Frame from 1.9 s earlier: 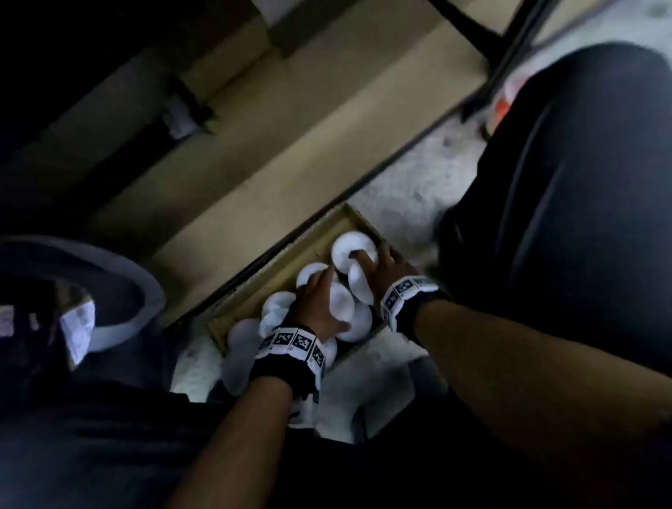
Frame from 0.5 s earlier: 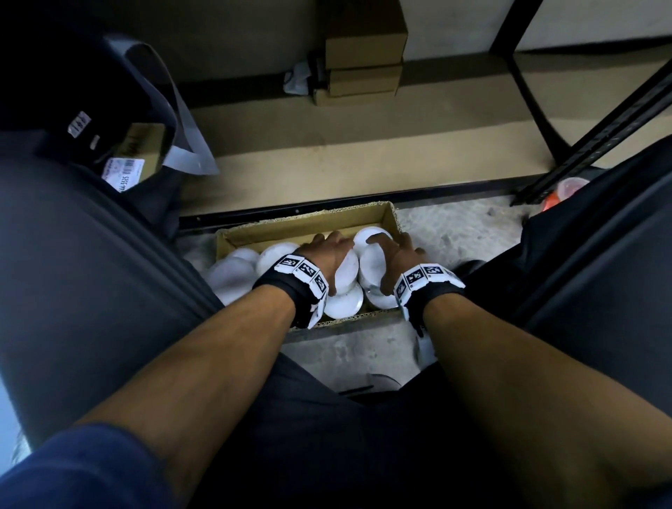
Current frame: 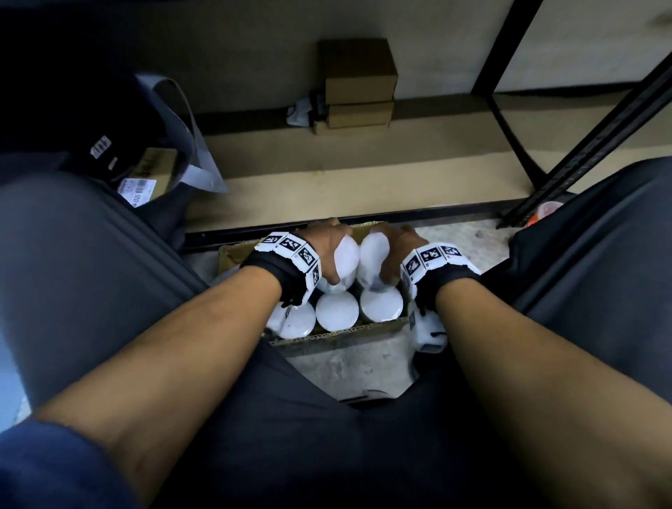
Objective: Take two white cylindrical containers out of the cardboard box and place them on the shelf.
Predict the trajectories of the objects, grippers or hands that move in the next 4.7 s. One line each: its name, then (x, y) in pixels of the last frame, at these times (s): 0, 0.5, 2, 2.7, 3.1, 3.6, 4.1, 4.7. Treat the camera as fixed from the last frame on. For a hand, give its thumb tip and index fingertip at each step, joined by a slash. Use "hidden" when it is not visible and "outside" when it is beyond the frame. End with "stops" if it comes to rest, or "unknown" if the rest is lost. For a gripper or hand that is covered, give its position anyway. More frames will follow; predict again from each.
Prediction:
white cylindrical container: (342, 261) (332, 222) outside outside outside outside outside outside
white cylindrical container: (375, 260) (384, 224) outside outside outside outside outside outside
left hand: (334, 284)/(347, 236) (331, 240)/(346, 183) outside outside outside outside outside outside
right hand: (381, 273)/(376, 230) (382, 246)/(372, 184) outside outside outside outside outside outside

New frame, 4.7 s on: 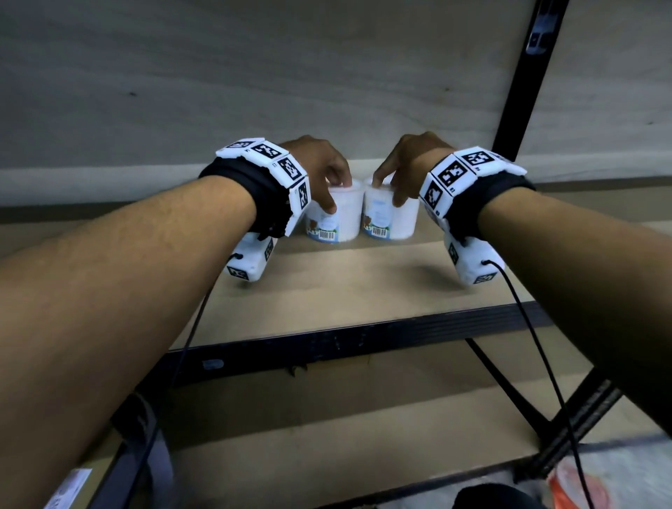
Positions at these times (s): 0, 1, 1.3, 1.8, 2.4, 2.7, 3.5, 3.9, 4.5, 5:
white cylindrical container: (336, 213) (340, 202) (330, 199) stops
white cylindrical container: (391, 211) (386, 199) (390, 195) stops
left hand: (333, 209)/(346, 184) (333, 227)/(337, 173) (337, 229)/(339, 177) (364, 249)/(363, 208) outside/(300, 470) outside outside outside outside outside/(205, 470)
right hand: (405, 199)/(377, 189) (398, 210)/(378, 175) (415, 230)/(401, 181) (425, 255)/(418, 205) outside/(361, 491) outside outside outside outside outside/(255, 484)

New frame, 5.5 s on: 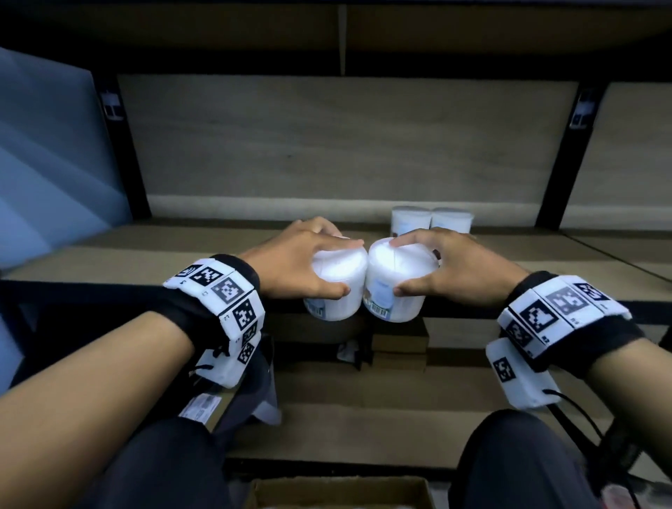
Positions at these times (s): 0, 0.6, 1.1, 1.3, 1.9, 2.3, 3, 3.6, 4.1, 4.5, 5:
white cylindrical container: (335, 281) (332, 258) (332, 259) (332, 261) (331, 249) (333, 236) (334, 228) stops
white cylindrical container: (397, 279) (384, 258) (382, 260) (382, 262) (377, 251) (372, 238) (369, 230) stops
left hand: (345, 289)/(363, 243) (344, 256)/(354, 229) (333, 259)/(341, 234) (334, 259)/(342, 235) (334, 247)/(341, 226) (334, 233)/(341, 216) (336, 224)/(341, 208) (336, 224)/(342, 204) (346, 238)/(349, 213) (366, 279)/(366, 271) (381, 353)/(382, 335)
right hand: (395, 288)/(390, 243) (381, 258)/(380, 233) (386, 253)/(370, 237) (395, 251)/(368, 239) (388, 234)/(364, 230) (381, 225)/(362, 220) (376, 221)/(362, 212) (378, 218)/(362, 211) (406, 219)/(384, 206) (442, 270)/(428, 271) (433, 381)/(424, 388)

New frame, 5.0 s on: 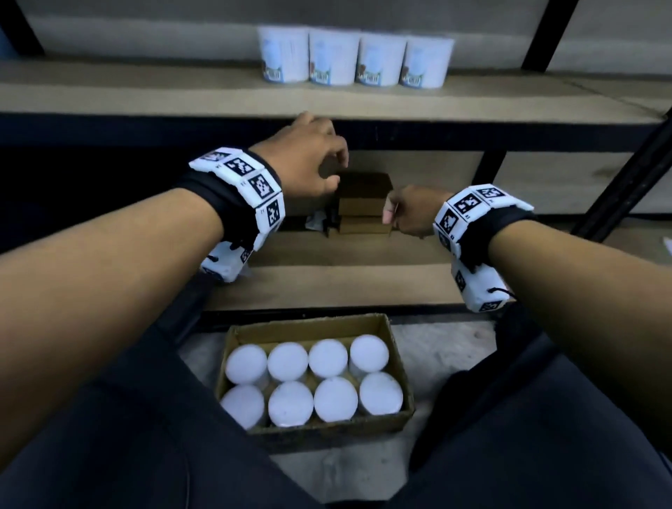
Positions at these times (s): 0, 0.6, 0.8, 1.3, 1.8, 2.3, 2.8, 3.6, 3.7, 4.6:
white cylindrical container: (328, 358) (328, 358) (328, 358) (335, 355) (337, 356) (338, 351) (326, 341) (263, 260) (248, 241) (120, 57)
white cylindrical container: (369, 355) (369, 355) (369, 355) (362, 351) (361, 352) (359, 348) (357, 335) (315, 253) (307, 235) (200, 50)
left hand: (341, 184)/(343, 168) (341, 334)/(347, 315) (341, 354)/(340, 327) (342, 374)/(341, 339) (344, 371)/(343, 343) (350, 367)/(340, 347) (337, 347)/(324, 327) (281, 263)/(278, 223) (267, 244)/(264, 210) (151, 34)/(152, 22)
right hand: (396, 216)/(387, 224) (372, 338)/(364, 308) (371, 355)/(362, 320) (360, 363)/(361, 327) (350, 368)/(361, 336) (348, 358)/(358, 326) (346, 342)/(352, 314) (304, 254)/(311, 221) (294, 238)/(299, 204) (169, 24)/(192, 16)

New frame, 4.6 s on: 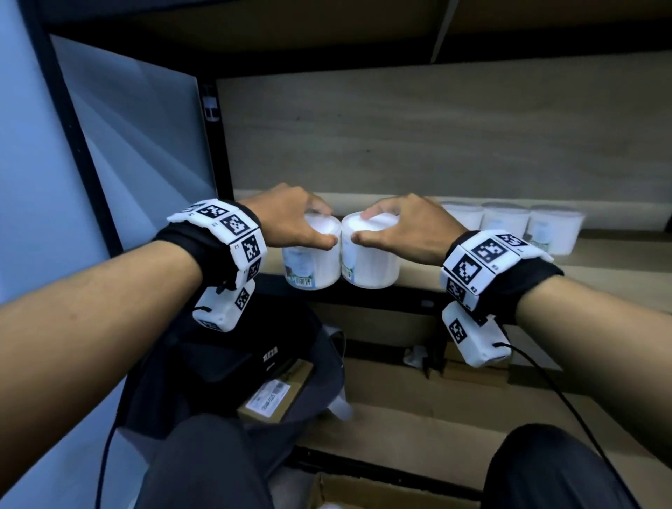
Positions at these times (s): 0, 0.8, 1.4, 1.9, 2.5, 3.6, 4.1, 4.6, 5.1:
white cylindrical container: (312, 253) (306, 245) (308, 249) (308, 249) (310, 236) (328, 224) (333, 220) (334, 229) (334, 229)
white cylindrical container: (371, 251) (358, 246) (361, 250) (361, 250) (354, 236) (363, 224) (365, 220) stops
left hand: (339, 241)/(333, 223) (329, 229)/(325, 224) (308, 248)/(324, 221) (311, 247)/(325, 222) (311, 237)/(321, 215) (327, 223)/(336, 204) (331, 222)/(337, 198) (361, 229)/(363, 197) (407, 285)/(407, 266)
right hand: (352, 235)/(363, 220) (343, 229)/(351, 225) (369, 231)/(345, 227) (363, 240)/(345, 224) (355, 233)/(340, 216) (367, 219)/(356, 207) (370, 215)/(354, 205) (431, 206)/(402, 187) (475, 276)/(446, 263)

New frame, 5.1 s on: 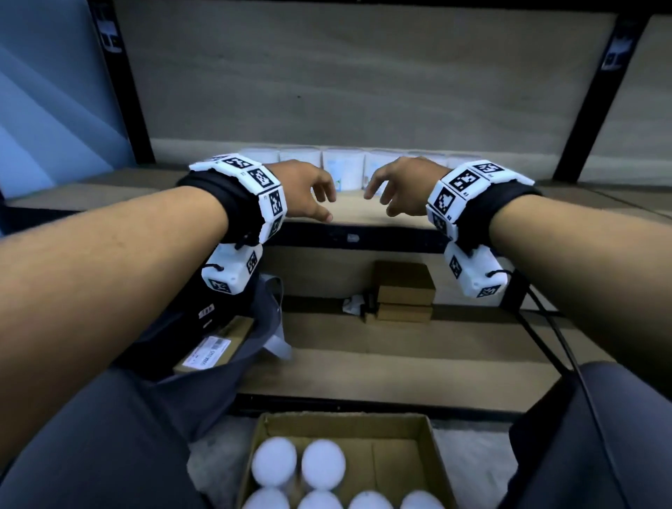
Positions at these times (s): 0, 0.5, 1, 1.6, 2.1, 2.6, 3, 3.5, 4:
white cylindrical container: (274, 462) (274, 462) (274, 462) (284, 454) (285, 456) (289, 456) (292, 445) (307, 415) (331, 363)
white cylindrical container: (323, 464) (323, 464) (323, 464) (320, 458) (313, 458) (313, 455) (319, 444) (341, 415) (382, 368)
left hand: (332, 218)/(332, 202) (354, 340)/(357, 320) (308, 443)/(315, 415) (292, 484)/(292, 426) (292, 481)/(294, 433) (298, 479)/(297, 443) (298, 463)/(301, 429) (317, 427)/(318, 381) (346, 362)/(347, 320)
right hand: (393, 208)/(369, 197) (393, 314)/(380, 309) (344, 433)/(349, 407) (313, 485)/(323, 429) (299, 482)/(313, 437) (297, 478)/(315, 440) (306, 464)/(315, 432) (334, 427)/(340, 381) (365, 358)/(372, 329)

